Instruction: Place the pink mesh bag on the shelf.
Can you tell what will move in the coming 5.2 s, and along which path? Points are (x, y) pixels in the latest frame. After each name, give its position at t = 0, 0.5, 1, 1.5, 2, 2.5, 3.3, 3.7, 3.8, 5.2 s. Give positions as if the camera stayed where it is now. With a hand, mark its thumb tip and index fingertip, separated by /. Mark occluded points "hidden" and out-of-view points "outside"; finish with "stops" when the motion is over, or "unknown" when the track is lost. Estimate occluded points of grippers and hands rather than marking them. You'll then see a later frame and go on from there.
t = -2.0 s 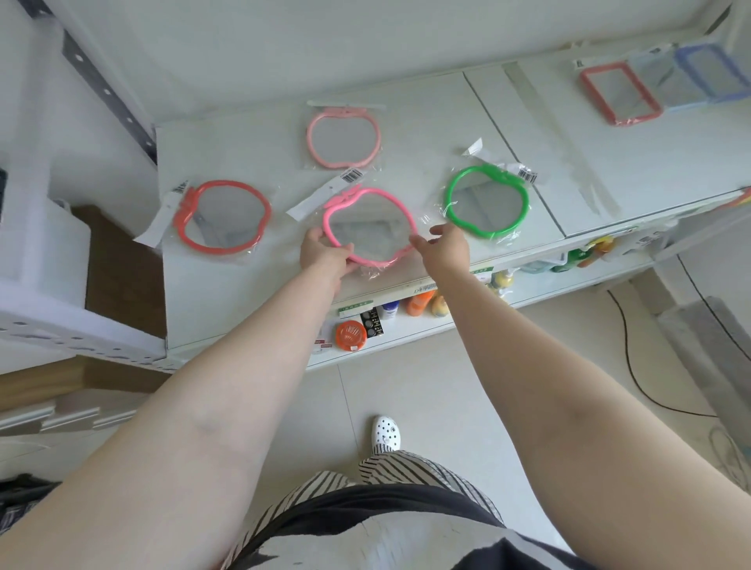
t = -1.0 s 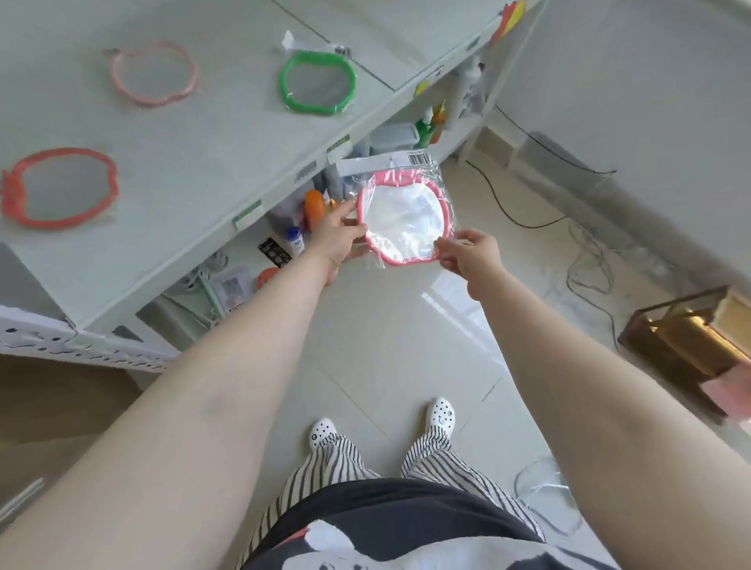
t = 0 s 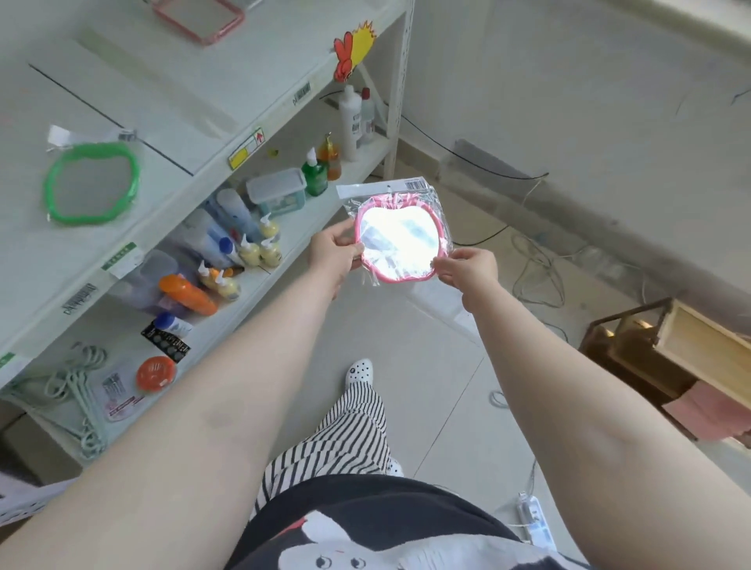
hot pink apple-shaped mirror: (400, 237) (440, 141) (444, 67) outside outside outside outside outside outside outside
left hand: (361, 247)/(357, 221) (407, 137)/(404, 117) (425, 68)/(412, 49) (372, 1)/outside outside outside outside outside outside (324, 83)/(315, 63)
right hand: (433, 263)/(443, 259) (470, 161)/(476, 160) (480, 77)/(487, 73) outside outside outside outside outside outside (368, 66)/(362, 56)

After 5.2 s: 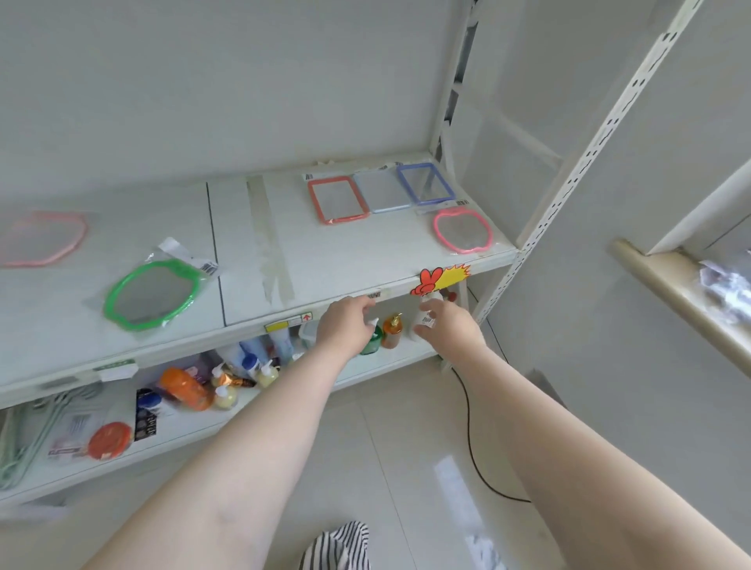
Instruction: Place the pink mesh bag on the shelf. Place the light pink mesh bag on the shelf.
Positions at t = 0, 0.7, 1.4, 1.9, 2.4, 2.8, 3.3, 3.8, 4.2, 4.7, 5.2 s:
light pink apple-shaped mirror: (38, 239) (38, 239) (38, 239) (38, 239) (38, 239) (38, 239) (38, 239) (42, 240) outside outside outside
left hand: (368, 321)/(373, 298) (266, 455)/(269, 422) outside outside outside outside outside (3, 252)/(4, 249) outside outside outside
right hand: (417, 327)/(421, 311) (324, 440)/(330, 406) outside/(29, 485) (4, 422)/(30, 391) (46, 330)/(70, 305) (22, 297)/(49, 278) (18, 258)/(47, 247) (50, 248)/(85, 247) (3, 252)/(17, 235) outside outside

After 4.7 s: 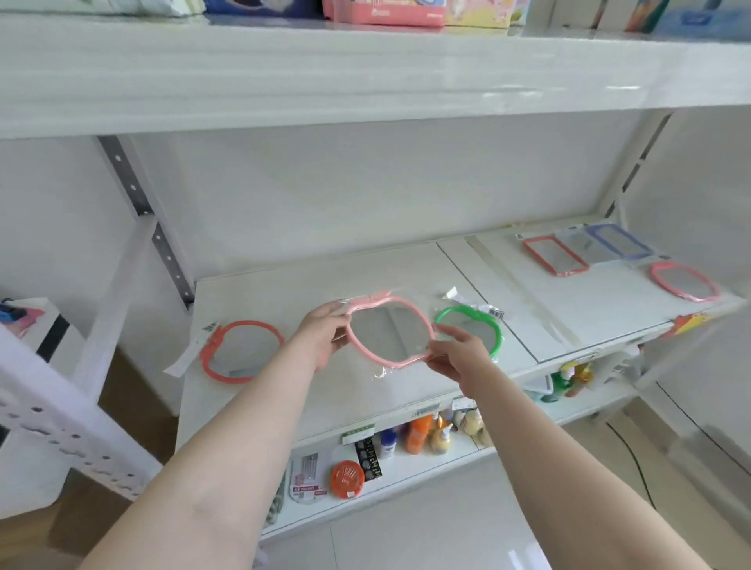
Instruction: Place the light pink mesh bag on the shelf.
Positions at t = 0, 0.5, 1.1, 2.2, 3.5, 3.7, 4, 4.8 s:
light pink apple-shaped mirror: (390, 330) (413, 428) (638, 544) outside (655, 289) (649, 290) stops
left hand: (351, 323)/(350, 307) (364, 418)/(359, 378) (582, 508)/(570, 459) (737, 408)/(729, 381) (624, 285)/(610, 272) (618, 285)/(602, 272) (616, 286)/(598, 274) (615, 286)/(598, 279)
right hand: (427, 352)/(432, 328) (455, 473)/(465, 438) outside outside (694, 296)/(691, 292) (687, 297)/(685, 295) stops

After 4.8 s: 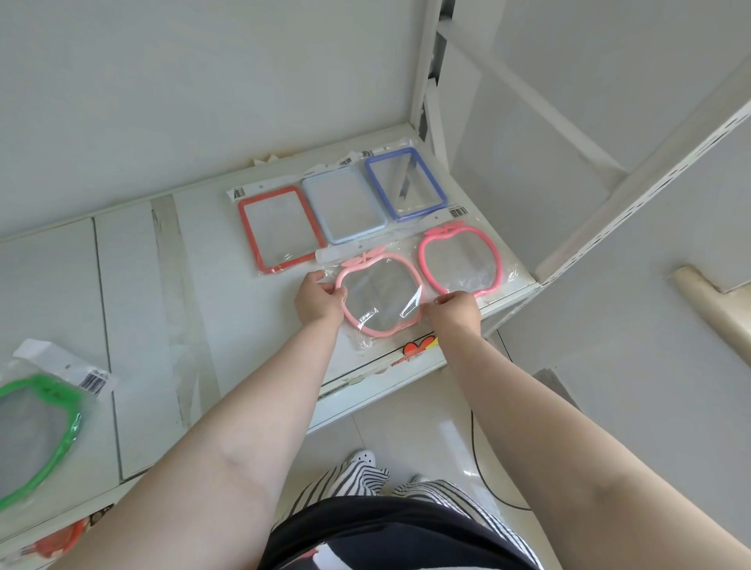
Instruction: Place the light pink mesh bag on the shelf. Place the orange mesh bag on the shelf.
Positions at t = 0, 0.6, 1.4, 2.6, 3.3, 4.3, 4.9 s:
left hand: (340, 289)/(325, 275) (341, 287)/(322, 276) (332, 395)/(321, 358) outside outside outside outside
right hand: (429, 309)/(436, 302) (427, 306)/(438, 298) (402, 386)/(402, 349) outside outside outside outside

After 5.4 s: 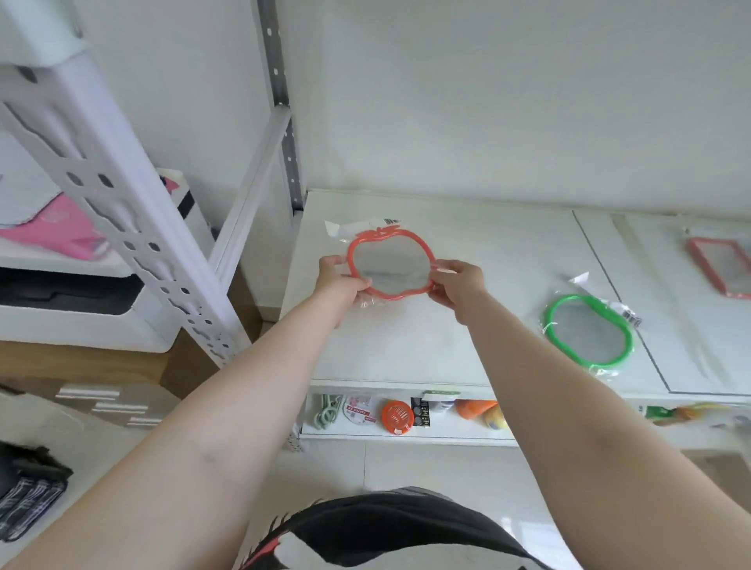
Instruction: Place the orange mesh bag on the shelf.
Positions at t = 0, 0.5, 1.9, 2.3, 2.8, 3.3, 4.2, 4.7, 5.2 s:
orange apple-shaped mirror: (392, 263) (449, 386) outside outside outside outside outside outside outside
left hand: (369, 283)/(349, 261) (404, 376)/(405, 348) outside outside outside outside/(747, 329) outside/(750, 314) outside/(749, 320) outside/(747, 319)
right hand: (433, 277)/(432, 268) (495, 429)/(495, 409) outside outside outside outside outside outside outside

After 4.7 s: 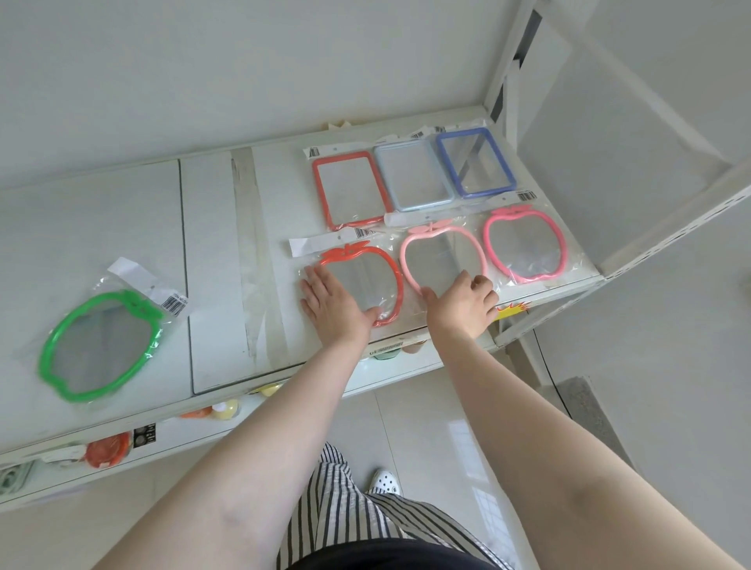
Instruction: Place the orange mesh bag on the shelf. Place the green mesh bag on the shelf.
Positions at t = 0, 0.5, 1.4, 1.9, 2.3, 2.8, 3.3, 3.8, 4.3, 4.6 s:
green apple-shaped mirror: (101, 346) (101, 346) (101, 346) (101, 346) (101, 346) (101, 346) (99, 345) (107, 370) (135, 513) outside
left hand: (377, 307)/(312, 267) (377, 305)/(310, 266) (306, 309)/(298, 285) (116, 427)/(115, 389) outside outside (11, 379)/(18, 345) (13, 409)/(31, 379) (28, 512)/(19, 503) outside
right hand: (428, 286)/(463, 279) (428, 286)/(465, 279) (355, 306)/(363, 286) (187, 402)/(207, 375) (73, 469)/(98, 438) (80, 409)/(116, 383) (79, 387)/(85, 408) (63, 433)/(119, 416) outside/(158, 568) outside

